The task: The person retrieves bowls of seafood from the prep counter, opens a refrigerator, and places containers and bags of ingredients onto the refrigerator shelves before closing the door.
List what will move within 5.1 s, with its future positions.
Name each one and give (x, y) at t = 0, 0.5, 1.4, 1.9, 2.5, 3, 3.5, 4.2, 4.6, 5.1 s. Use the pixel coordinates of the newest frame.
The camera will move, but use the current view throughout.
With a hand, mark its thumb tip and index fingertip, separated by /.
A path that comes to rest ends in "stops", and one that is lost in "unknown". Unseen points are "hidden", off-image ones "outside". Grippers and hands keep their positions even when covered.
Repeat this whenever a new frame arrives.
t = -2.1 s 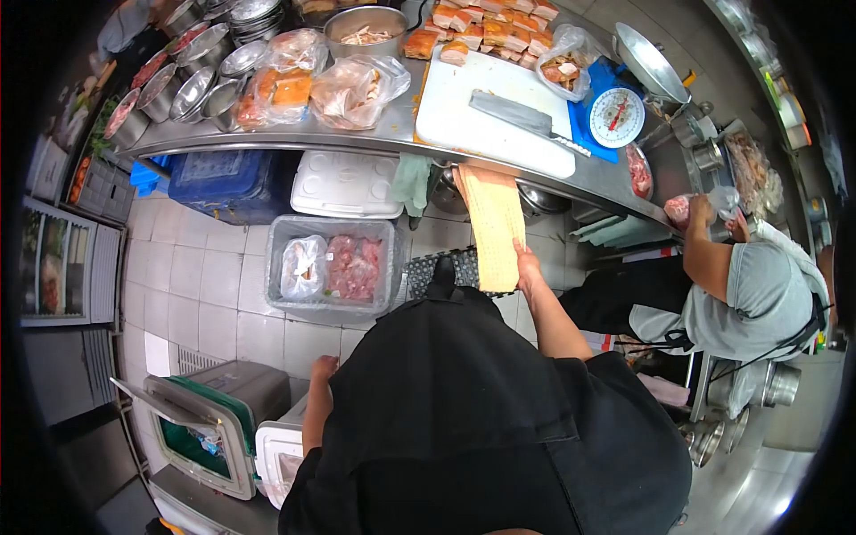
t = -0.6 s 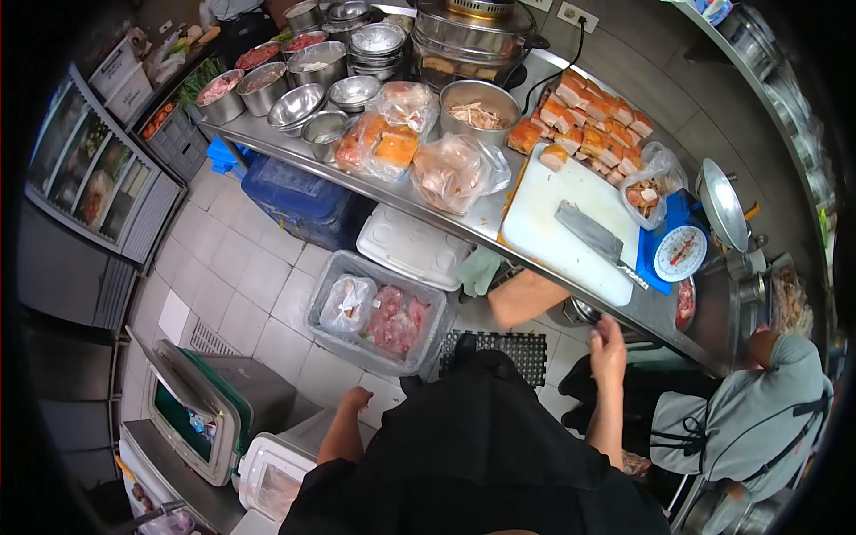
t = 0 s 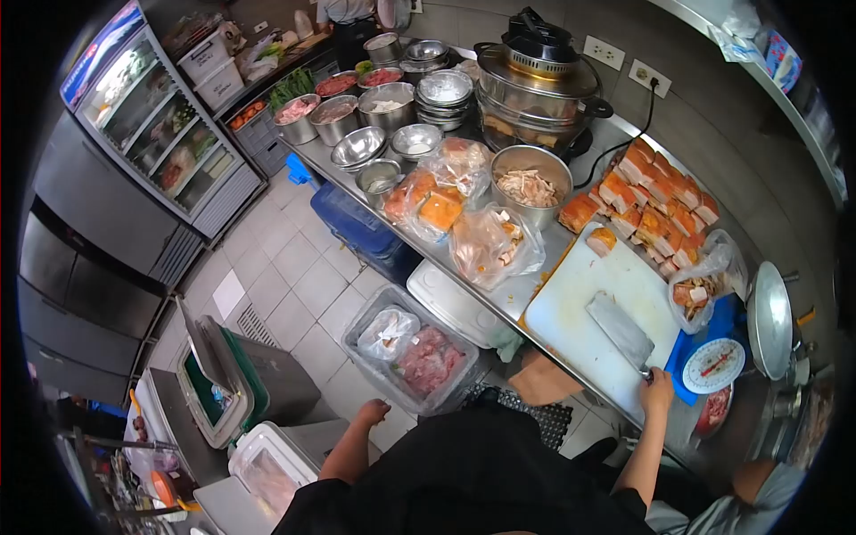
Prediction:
left hand: (389, 402)/(387, 407) (400, 408)/(395, 416) (402, 410)/(397, 417) (402, 404)/(396, 409) (398, 411)/(393, 419) (405, 408)/(399, 414) (405, 408)/(399, 414) (374, 397)/(370, 398) (329, 379)/(325, 385) (326, 376)/(322, 382)
right hand: (648, 381)/(654, 367) (634, 382)/(640, 371) (631, 382)/(641, 371) (629, 382)/(639, 372) (629, 379)/(638, 371) (629, 380)/(638, 371) (631, 379)/(639, 371) (623, 376)/(634, 362) (524, 381)/(535, 372) (470, 412)/(473, 412)

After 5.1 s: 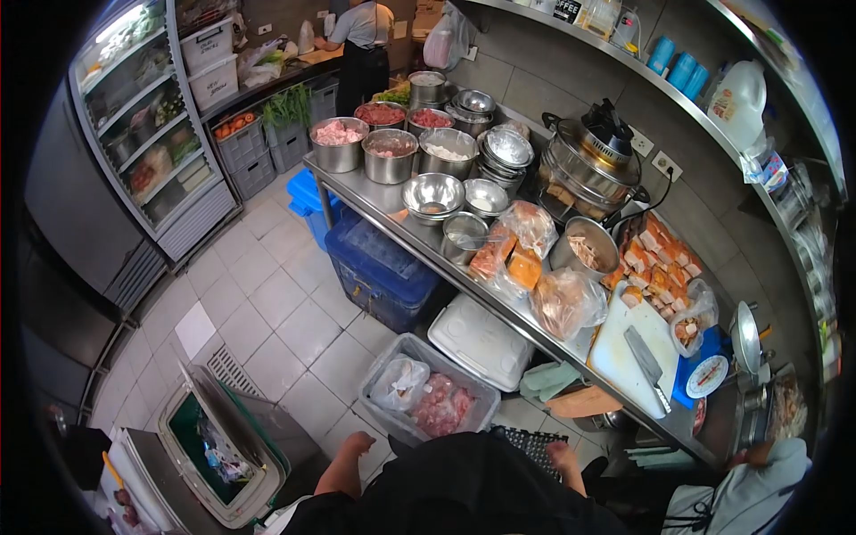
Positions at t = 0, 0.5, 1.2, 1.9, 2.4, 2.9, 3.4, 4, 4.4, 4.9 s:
left hand: (376, 437)/(370, 443) (365, 440)/(358, 449) (369, 445)/(361, 452) (374, 444)/(367, 449) (376, 440)/(370, 446) (373, 450)/(376, 444) (375, 456)/(370, 462) (320, 394)/(320, 392) (228, 322)/(232, 319) (245, 220)/(249, 222)
right hand: (549, 445)/(548, 444) (533, 469)/(531, 472) (533, 467)/(528, 467) (533, 470)/(530, 470) (531, 475)/(527, 474) (534, 475)/(531, 475) (533, 454)/(530, 455) (472, 419)/(472, 422) (390, 375)/(396, 375) (352, 331)/(354, 337)

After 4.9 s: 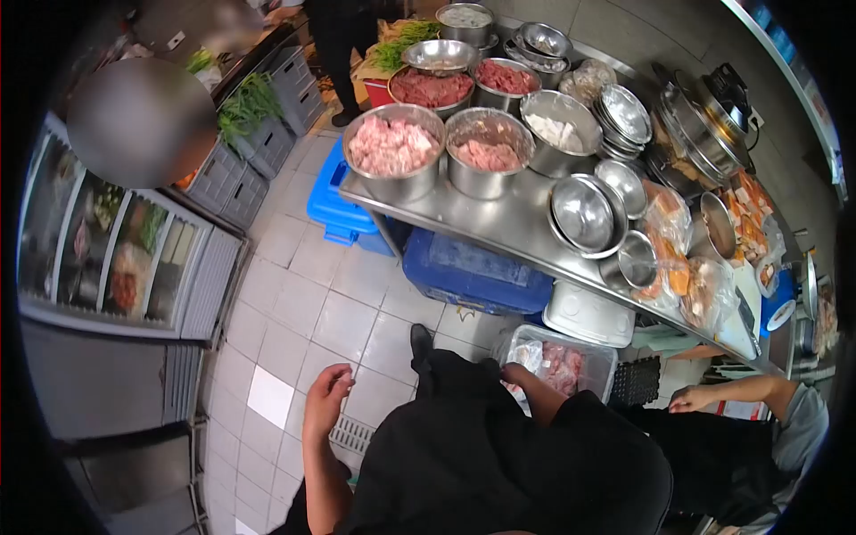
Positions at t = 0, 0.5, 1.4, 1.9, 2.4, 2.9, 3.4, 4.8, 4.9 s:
smaller steel pot of shrimp: (464, 23) (464, 23) (464, 23) (464, 23) (464, 23) (452, 10) (452, 6) (325, 47) (340, 48)
left hand: (347, 375)/(348, 366) (320, 165)/(327, 163) (437, 19)/(436, 12) (465, 19)/(472, 19) (476, 28)/(481, 26) (435, 22)/(437, 14) (450, 9)/(444, 5) (295, 62)/(297, 45) (302, 51)/(320, 21)
right hand: (495, 373)/(498, 377) (451, 284)/(450, 289) (338, 355)/(339, 360) (339, 320)/(341, 323) (339, 320)/(340, 323) (338, 312)/(340, 314) (333, 310)/(334, 313) (352, 50)/(359, 58) (360, 45)/(362, 56)

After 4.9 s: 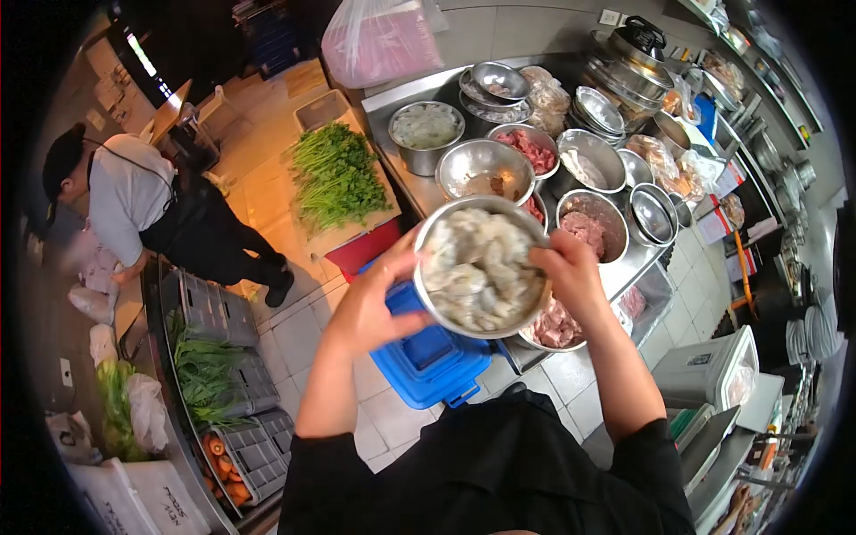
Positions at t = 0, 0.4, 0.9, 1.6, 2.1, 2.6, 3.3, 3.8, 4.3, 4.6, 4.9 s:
smaller steel pot of shrimp: (481, 267) (655, 332) (642, 443) (639, 430) (713, 415) (756, 370) (778, 302) (773, 233) (742, 155) (740, 153) (736, 150)
larger steel pot of shrimp: (427, 134) (427, 129) (418, 131) (449, 158) (685, 267) (761, 250) (783, 209) (777, 183) (768, 140) (766, 130) (759, 123)
left hand: (435, 318)/(426, 251) (431, 158)/(415, 145) (420, 151)/(400, 149) (397, 185)/(376, 183) (660, 297)/(659, 291) (751, 270)/(747, 256) (781, 223)/(779, 214) (774, 196)/(774, 191) (769, 152)/(763, 146) (767, 142)/(762, 136) (759, 134)/(757, 130)
right hand: (535, 250)/(543, 260) (687, 357)/(686, 368) (648, 469)/(643, 473) (647, 451)/(640, 457) (724, 430)/(718, 440) (763, 384)/(761, 392) (785, 311)/(785, 316) (781, 238)/(781, 243) (749, 154)/(748, 156) (737, 144)/(736, 146) (755, 121)/(751, 119)

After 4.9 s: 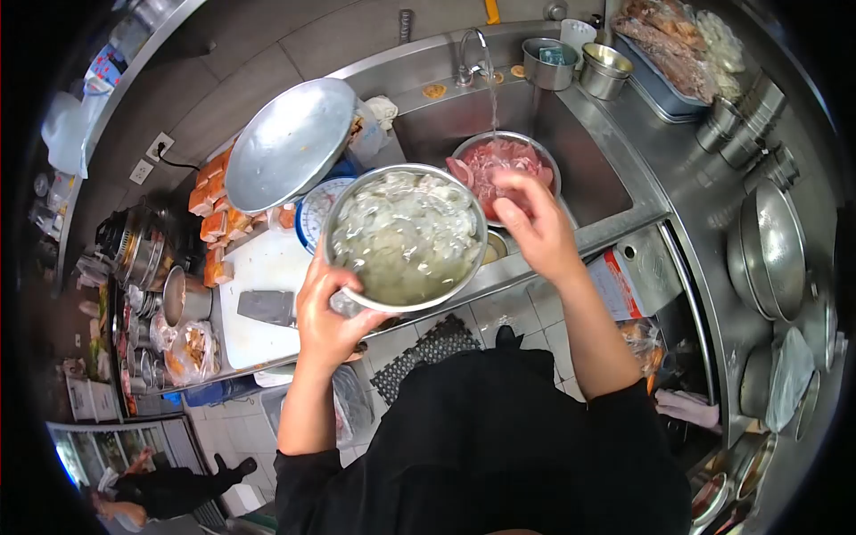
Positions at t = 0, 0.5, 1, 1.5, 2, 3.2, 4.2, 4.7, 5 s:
smaller steel pot of shrimp: (365, 314) (374, 293) (374, 293) (374, 293) (374, 293) (361, 289) (196, 332) (221, 329) (213, 340)
larger steel pot of shrimp: (405, 238) (497, 188) (481, 192) (470, 206) (476, 202) (216, 341) (204, 369) (220, 357) (217, 369)
left hand: (387, 304)/(352, 287) (505, 214)/(508, 187) (505, 215)/(512, 186) unknown
right hand: (504, 194)/(505, 181) (485, 200)/(500, 167) (489, 191)/(499, 169) (491, 196)/(498, 176) (469, 205)/(480, 170) (378, 309)/(378, 291) (204, 352)/(196, 339) (239, 328)/(242, 312) (227, 344)/(230, 334)

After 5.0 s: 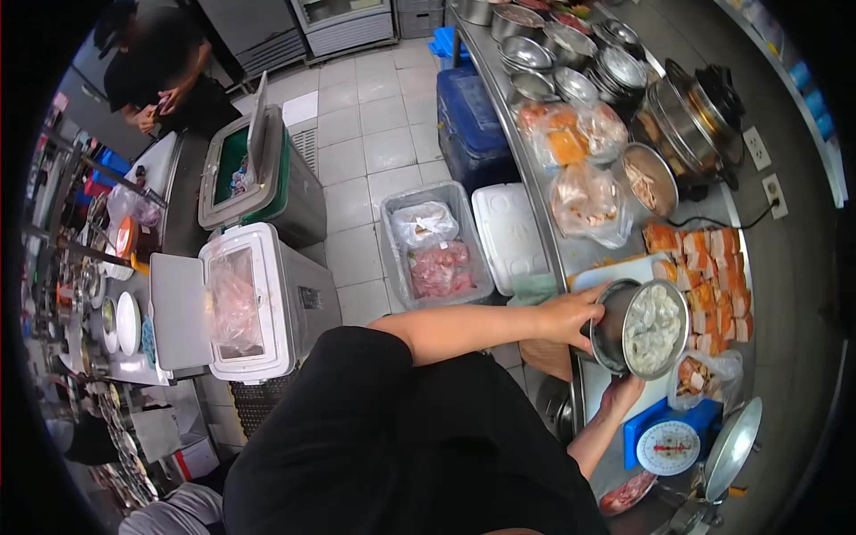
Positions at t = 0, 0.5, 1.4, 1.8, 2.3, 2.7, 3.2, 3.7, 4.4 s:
smaller steel pot of shrimp: (646, 329) (480, 222) (351, 32) outside outside hidden hidden hidden outside
larger steel pot of shrimp: (617, 328) (431, 220) (328, 39) outside outside hidden hidden hidden outside
gray refrigerator door: (251, 24) (251, 24) (251, 24) (251, 24) (251, 24) (251, 24) outside outside outside
left hand: (588, 348)/(590, 320) (388, 243)/(385, 212) (312, 46)/(306, 41) outside outside outside outside outside outside
right hand: (639, 357)/(640, 346) (478, 257)/(491, 248) (358, 40)/(362, 38) outside outside unknown

